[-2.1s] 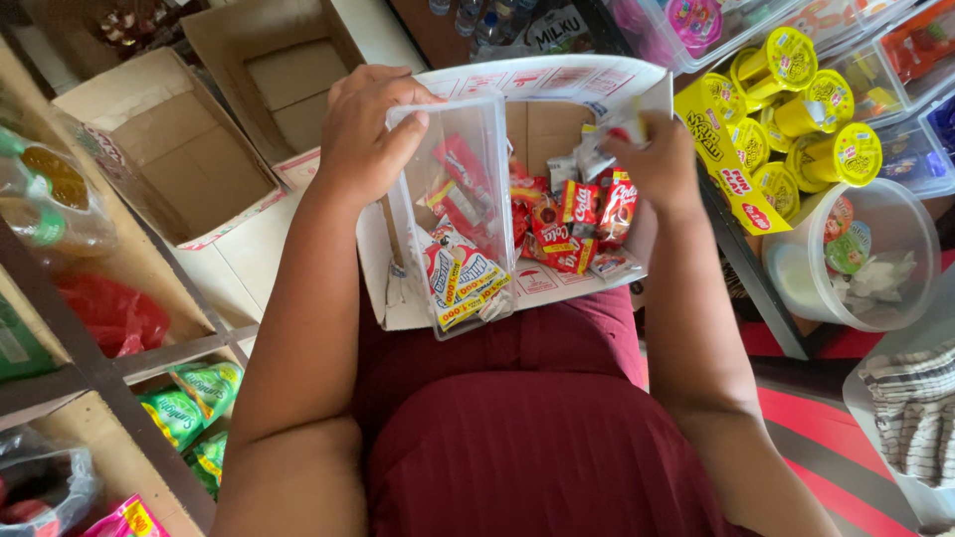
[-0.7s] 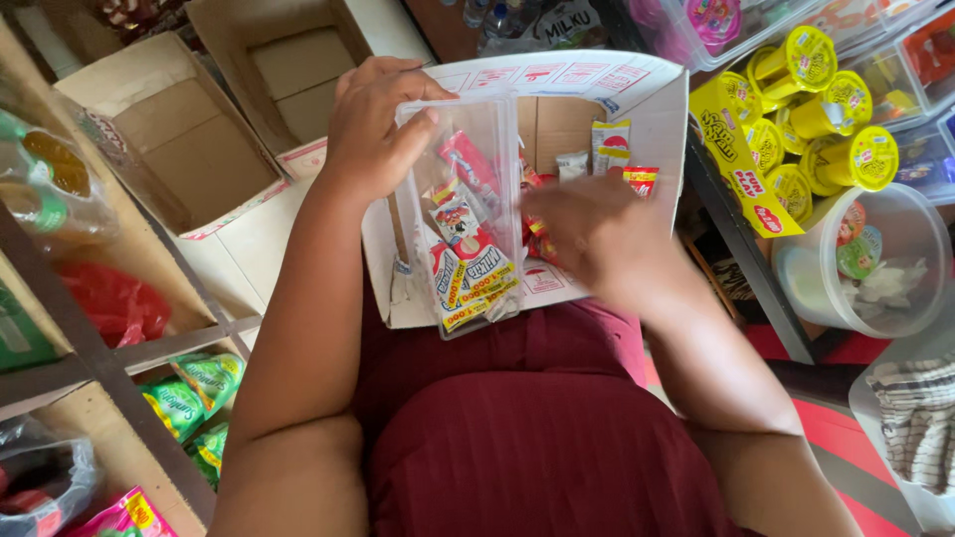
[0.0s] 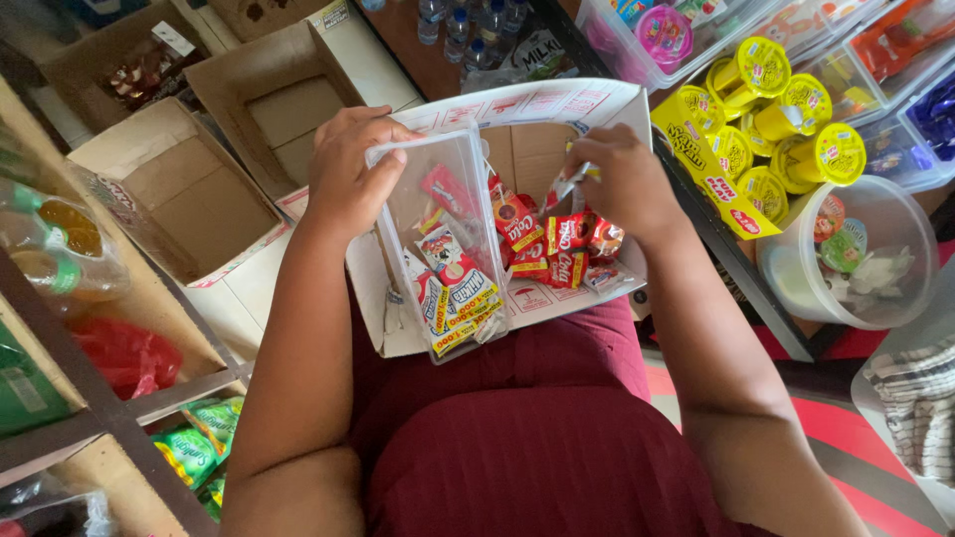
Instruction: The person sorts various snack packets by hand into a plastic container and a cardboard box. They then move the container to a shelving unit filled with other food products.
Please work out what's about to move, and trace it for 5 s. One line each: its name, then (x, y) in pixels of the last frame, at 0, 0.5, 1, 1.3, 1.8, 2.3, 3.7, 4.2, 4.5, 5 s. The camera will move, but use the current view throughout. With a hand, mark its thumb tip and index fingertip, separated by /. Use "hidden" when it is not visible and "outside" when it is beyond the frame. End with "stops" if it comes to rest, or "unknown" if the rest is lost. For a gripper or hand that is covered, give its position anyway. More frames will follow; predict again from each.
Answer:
white and pink Milkita packet: (567, 180) (550, 181) (520, 238) (423, 270) (438, 300) (440, 285) stops
white and pink Milkita packet: hidden hidden hidden hidden hidden hidden (607, 297) (609, 287) (611, 283) (570, 229)
left hand: (403, 156)/(414, 138) (410, 160)/(418, 145) (410, 168)/(416, 150) (409, 171)/(413, 152) (410, 171)/(415, 154) (408, 171)/(415, 152) (408, 174)/(415, 153) (406, 178)/(411, 161) (407, 177)/(411, 161) (401, 160)/(409, 144)
right hand: (591, 182)/(578, 174) (604, 192)/(615, 199) (580, 244)/(597, 226) (473, 264)/(467, 245) (459, 277)/(435, 273) (513, 317)/(449, 293) (770, 317)/(786, 313) (616, 307)/(603, 285) (609, 298)/(597, 286) (626, 221)/(600, 204)

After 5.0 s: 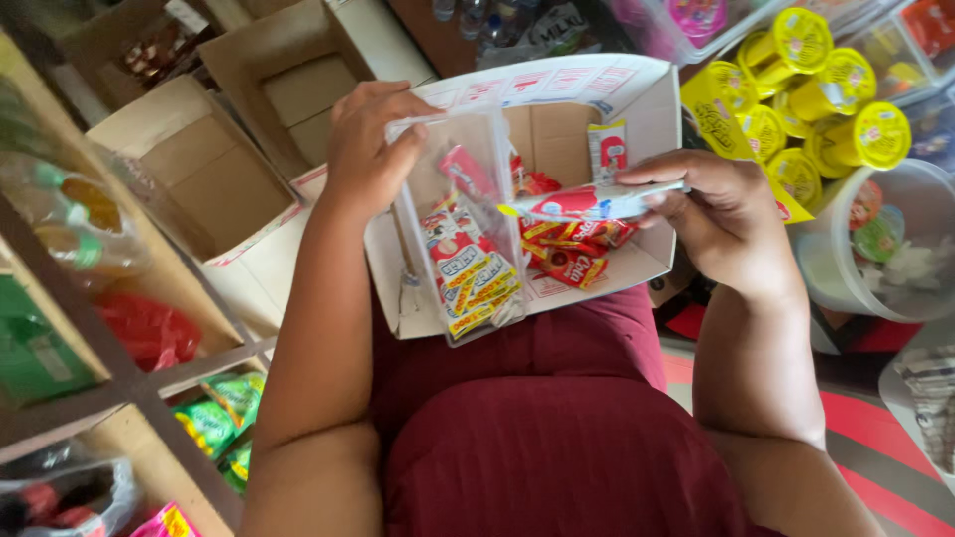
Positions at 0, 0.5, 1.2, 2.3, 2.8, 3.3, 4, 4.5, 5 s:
white and pink Milkita packet: (591, 201) (464, 167) (450, 246) (451, 255) (449, 260) (447, 255) (465, 240) (465, 240) hidden
white and pink Milkita packet: hidden hidden (607, 207) (607, 207) (607, 207) (607, 207) (607, 201) (637, 188) (457, 243)
right hand: (649, 195)/(623, 176) (508, 208)/(534, 200) (473, 231)/(458, 213) (478, 232)/(458, 221) (454, 220)/(429, 186) (436, 281)/(429, 234) (625, 212)/(599, 175) (696, 176)/(678, 166) (485, 217)/(437, 190)

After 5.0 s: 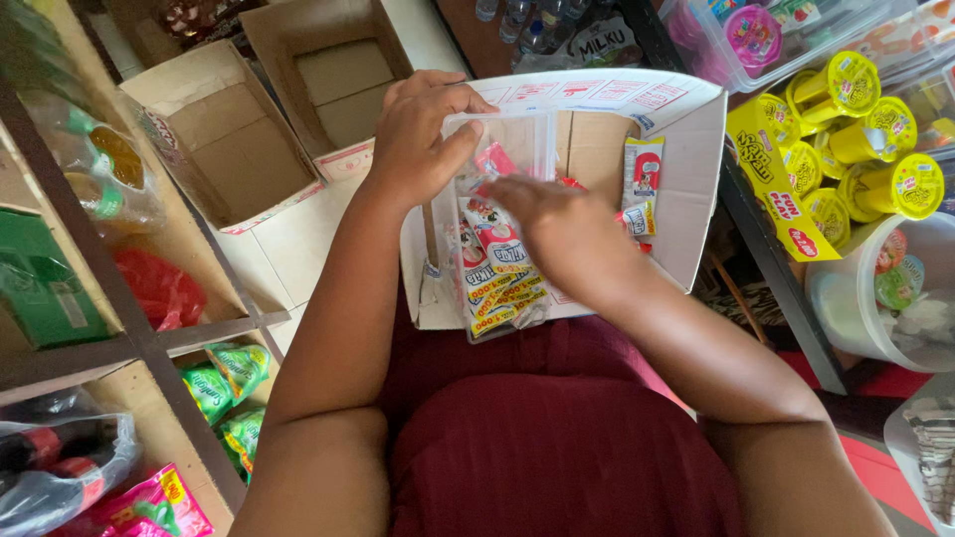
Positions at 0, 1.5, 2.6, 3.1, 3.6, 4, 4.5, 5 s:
white and pink Milkita packet: (642, 185) (636, 165) (502, 199) (490, 216) (495, 214) (495, 214) (495, 214) hidden
white and pink Milkita packet: hidden (627, 226) (627, 226) (627, 226) (613, 221) (611, 230) (558, 203) (475, 246)
right hand: (534, 221)/(490, 188) (621, 183)/(623, 149) (507, 210)/(499, 199) (477, 252)/(481, 236) (629, 218)/(622, 193) (642, 225)/(631, 211) (634, 199)/(610, 196) (487, 252)/(459, 222)

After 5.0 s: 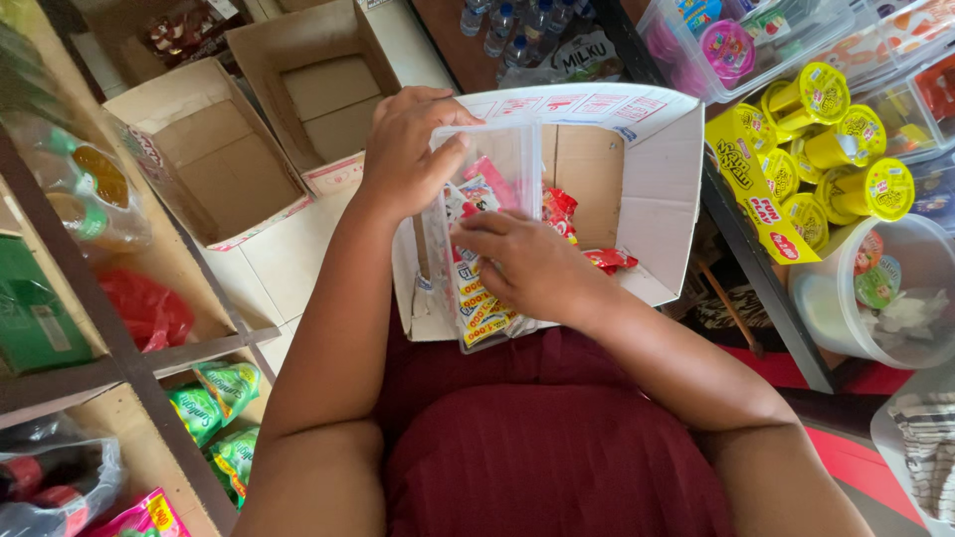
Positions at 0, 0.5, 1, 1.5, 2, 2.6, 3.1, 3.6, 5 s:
clear plastic container: (488, 236) (488, 234) (487, 229) (487, 227) (488, 225) (490, 213) (487, 214) (492, 217) (491, 222)
white and pink Milkita packet: (470, 258) (468, 256) (462, 234) stops
red Cola candy packet: hidden hidden hidden hidden (570, 205) (575, 200) (592, 199) (607, 209) (608, 161)
right hand: (482, 265)/(453, 236) (474, 255)/(455, 241) (528, 221)/(510, 172) (612, 166)/(616, 166) (581, 208)/(579, 188) (592, 199)/(590, 179) (625, 176)/(624, 166) (576, 204)/(581, 187) (621, 182)/(613, 155)

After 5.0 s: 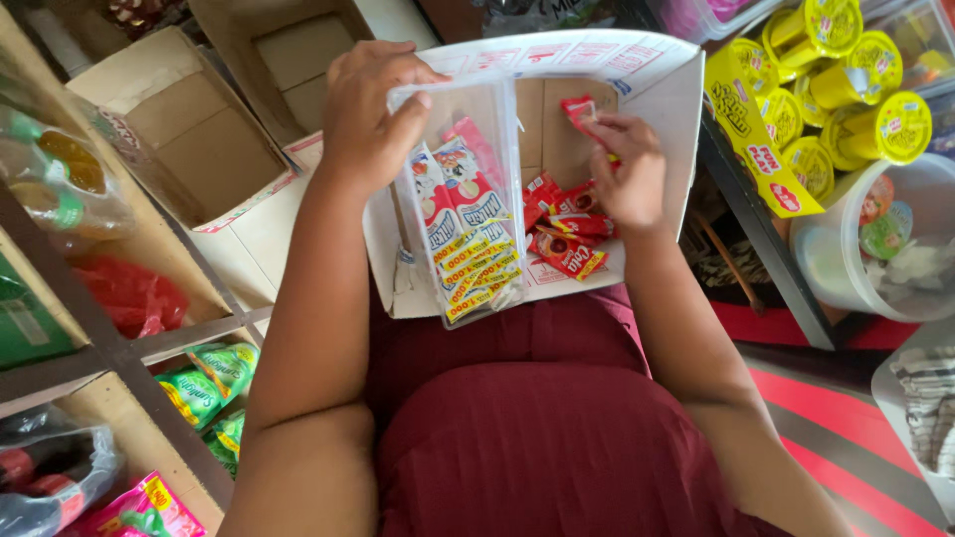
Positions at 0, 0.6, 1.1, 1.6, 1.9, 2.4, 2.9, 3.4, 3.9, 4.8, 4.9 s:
red Cola candy packet: (589, 127) (459, 157) (449, 171) stops
red Cola candy packet: (540, 197) (540, 197) (540, 197) (540, 197) (540, 197) (532, 199) (560, 166) (542, 150) (471, 179) (502, 159) (464, 172)
left hand: (429, 100)/(437, 81) (428, 113)/(434, 94) (426, 115)/(434, 95) (428, 112)/(436, 91) (422, 111)/(428, 93) (418, 111)/(428, 94) (410, 102)/(420, 85) (413, 102)/(418, 84) (419, 112)/(428, 90) stops
right hand: (603, 149)/(592, 120) (467, 194)/(450, 152) (470, 190)/(452, 143) (475, 184)/(439, 162) (569, 136)/(563, 111) (535, 218)/(544, 172) (598, 160)/(603, 153) (589, 196)/(602, 206) (498, 191)/(499, 188) (523, 184)/(497, 112) (488, 194)/(457, 144)

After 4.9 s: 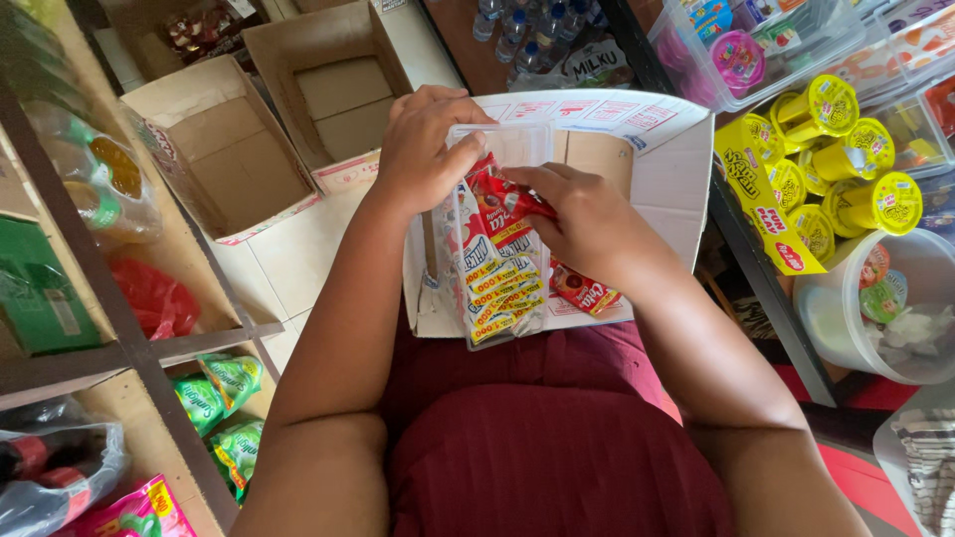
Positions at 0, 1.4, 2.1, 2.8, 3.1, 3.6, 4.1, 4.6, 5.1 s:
red Cola candy packet: (515, 200) (481, 201) (478, 208) (470, 209) stops
red swirl lollipop packet: hidden hidden hidden hidden hidden (549, 156) (611, 172) (647, 209) (639, 218)
right hand: (533, 222)/(510, 175) (484, 249)/(462, 192) (497, 243)/(470, 214) (573, 211)/(561, 196) (518, 226)/(525, 198) (576, 190)/(579, 182) (644, 173)/(632, 164) (694, 189)/(699, 186) (682, 157)/(675, 165)

